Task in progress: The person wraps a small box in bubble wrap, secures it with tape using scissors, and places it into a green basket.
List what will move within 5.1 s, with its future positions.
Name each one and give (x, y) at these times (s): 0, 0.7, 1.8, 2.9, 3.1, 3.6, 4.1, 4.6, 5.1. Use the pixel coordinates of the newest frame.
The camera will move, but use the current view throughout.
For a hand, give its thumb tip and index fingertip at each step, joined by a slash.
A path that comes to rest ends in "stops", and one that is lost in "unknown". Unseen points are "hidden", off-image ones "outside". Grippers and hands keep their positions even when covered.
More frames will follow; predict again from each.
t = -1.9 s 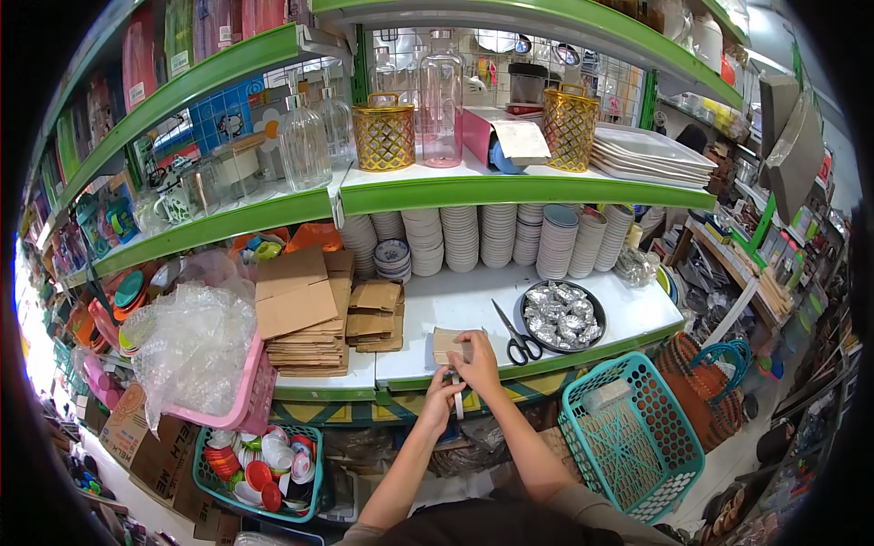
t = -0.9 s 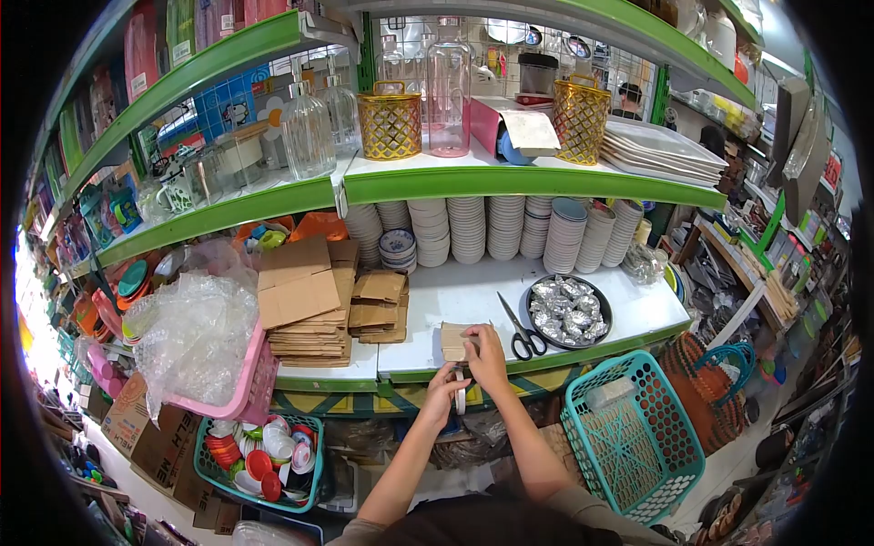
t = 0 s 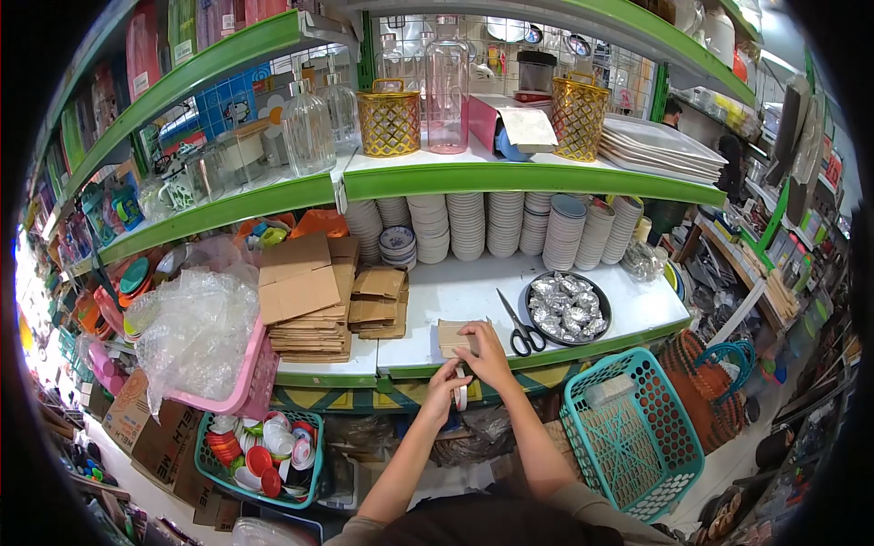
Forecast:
black-handled scissors: (520, 329) (520, 329) (515, 324) (536, 366) (529, 368) (521, 370) stops
right hand: (460, 349)/(466, 333) (467, 338)/(472, 331) (521, 330)/(525, 325) (539, 377)/(530, 371) (531, 378)/(524, 372) stops

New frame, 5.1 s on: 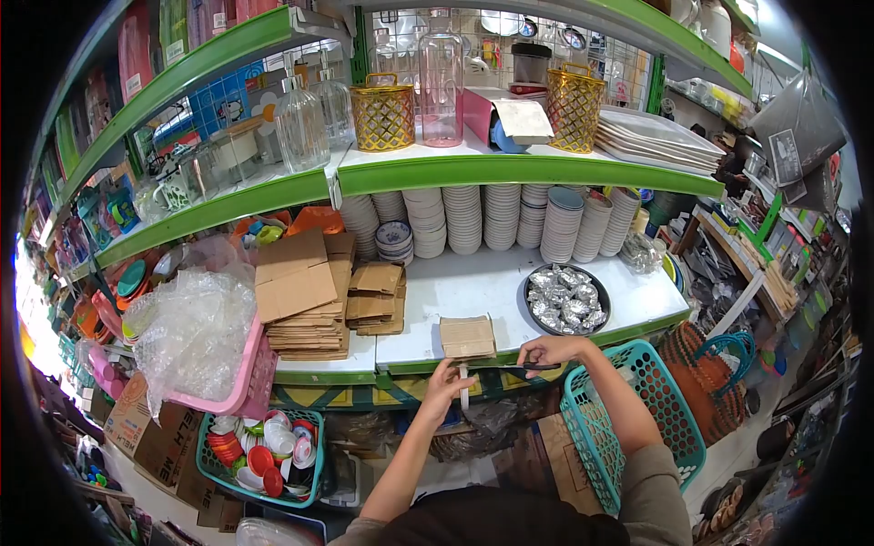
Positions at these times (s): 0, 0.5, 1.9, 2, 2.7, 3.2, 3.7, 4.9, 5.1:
roll of clear tape: (463, 390) (436, 400) hidden hidden (416, 337) stops
black-handled scissors: (520, 366) (545, 345) (511, 317) (514, 319) (511, 308) stops
left hand: (473, 380)/(461, 354) (453, 386)/(436, 365) (440, 346)/(432, 322) (440, 346)/(434, 322) (458, 361)/(446, 316) (459, 348)/(446, 311) (459, 336)/(448, 311) (462, 333)/(449, 315) (462, 329)/(449, 311)
right hand: (532, 374)/(520, 368) (551, 358)/(544, 347) (504, 335)/(511, 321) (508, 334)/(511, 319) (509, 347)/(506, 320) (496, 351)/(501, 315) (486, 343)/(499, 322) (491, 335)/(502, 312) (492, 324)/(503, 308)

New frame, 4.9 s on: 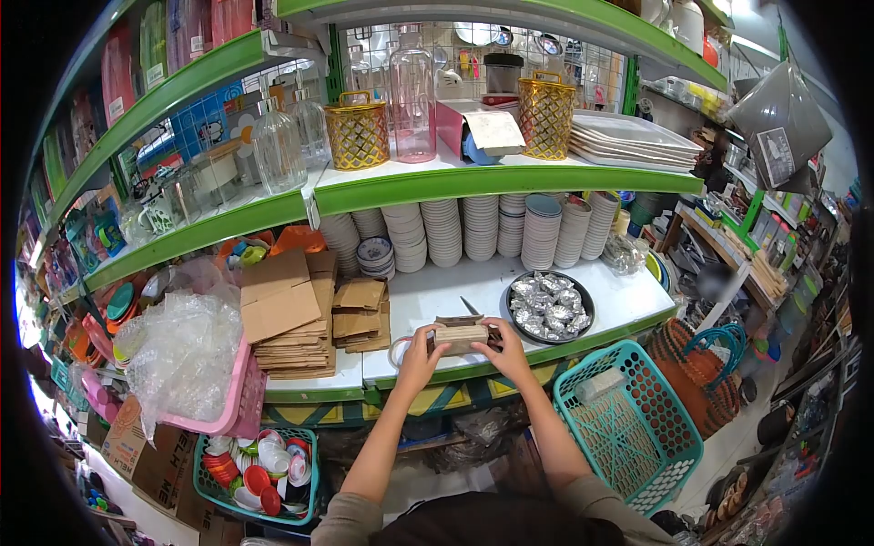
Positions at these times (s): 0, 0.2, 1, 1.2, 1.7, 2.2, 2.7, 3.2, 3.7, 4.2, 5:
right hand: (475, 345)/(485, 322) (475, 334)/(485, 318) (472, 320)/(474, 318) (459, 323)/(472, 320) (457, 331)/(471, 326) (455, 334)/(471, 329) (456, 335)/(473, 330) (457, 335)/(475, 329) (457, 339)/(475, 332) (451, 329)/(475, 331) (478, 311)/(475, 320)

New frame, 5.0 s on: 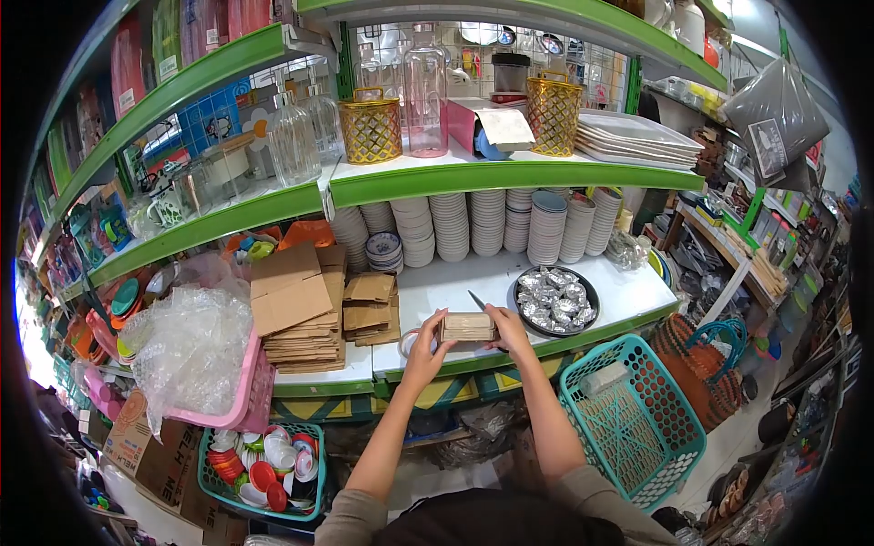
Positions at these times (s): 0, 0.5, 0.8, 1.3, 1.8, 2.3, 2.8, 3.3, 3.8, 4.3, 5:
small brown cardboard box: (467, 329) (458, 329) (463, 336) (464, 337) (464, 333) (464, 335) (462, 335) (463, 331) (469, 328) (484, 324) (494, 281)
left hand: (454, 342)/(444, 312) (441, 334)/(425, 307) (449, 343)/(441, 319) (436, 336)/(432, 335) (438, 336)/(441, 321) (447, 337)/(442, 320) (456, 353)/(441, 323) (458, 348)/(445, 315) (462, 349)/(448, 310) (474, 342)/(462, 305) (490, 299)/(472, 268)
right hand: (487, 304)/(484, 313) (478, 334)/(484, 305) (482, 347)/(484, 314) (497, 326)/(498, 320) (488, 329)/(481, 316) (481, 328)/(478, 318) (476, 353)/(479, 318) (477, 349)/(484, 315) (481, 348)/(493, 312) (513, 329)/(517, 310) (538, 284)/(546, 284)

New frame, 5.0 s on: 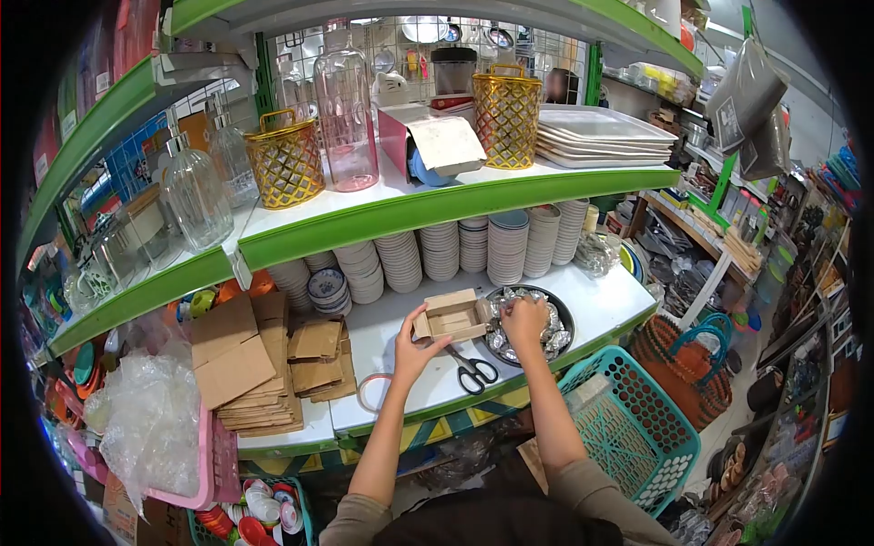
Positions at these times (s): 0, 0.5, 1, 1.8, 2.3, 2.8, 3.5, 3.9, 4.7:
small brown cardboard box: (452, 318) (460, 310) (461, 312) (456, 313) (454, 317) (463, 333) (469, 334) stops
small silver foil mold: hidden (510, 313) (499, 292) (454, 318) (449, 324) (459, 339) (464, 338) stops
left hand: (450, 339)/(426, 305) (460, 330)/(434, 298) (460, 331)/(436, 300) (455, 331)/(432, 301) (452, 336)/(428, 306) (461, 352)/(437, 321) (469, 351)/(443, 322) stops
right hand: (503, 310)/(511, 308) (509, 317)/(511, 312) (505, 287)/(510, 283) (502, 317)/(505, 314) (500, 359)/(507, 357) (546, 368)/(550, 364) (511, 343)/(512, 340) (517, 321)/(517, 319) (505, 320)/(504, 314)

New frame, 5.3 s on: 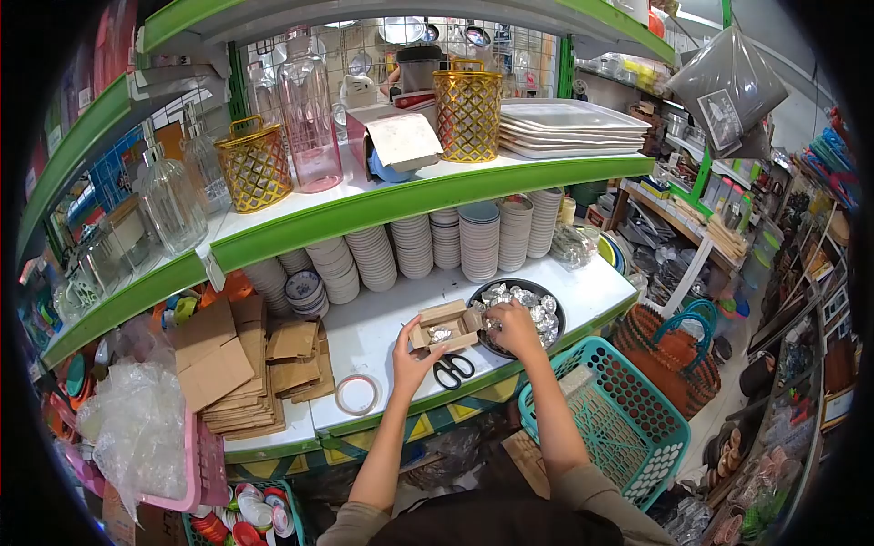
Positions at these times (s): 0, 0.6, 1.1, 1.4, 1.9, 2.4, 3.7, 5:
small silver foil mold: (492, 325) (446, 324) (437, 336) (441, 336) (440, 337) (439, 337) (438, 337) (431, 335)
small silver foil mold: hidden hidden hidden hidden (509, 318) (518, 314) (458, 331) (449, 328)
right hand: (492, 331)/(487, 317) (444, 331)/(443, 317) (449, 333)/(450, 323) (508, 313)/(514, 304) (500, 324)/(510, 318) (517, 310)/(519, 311) (503, 315)/(501, 309) (464, 324)/(468, 308)

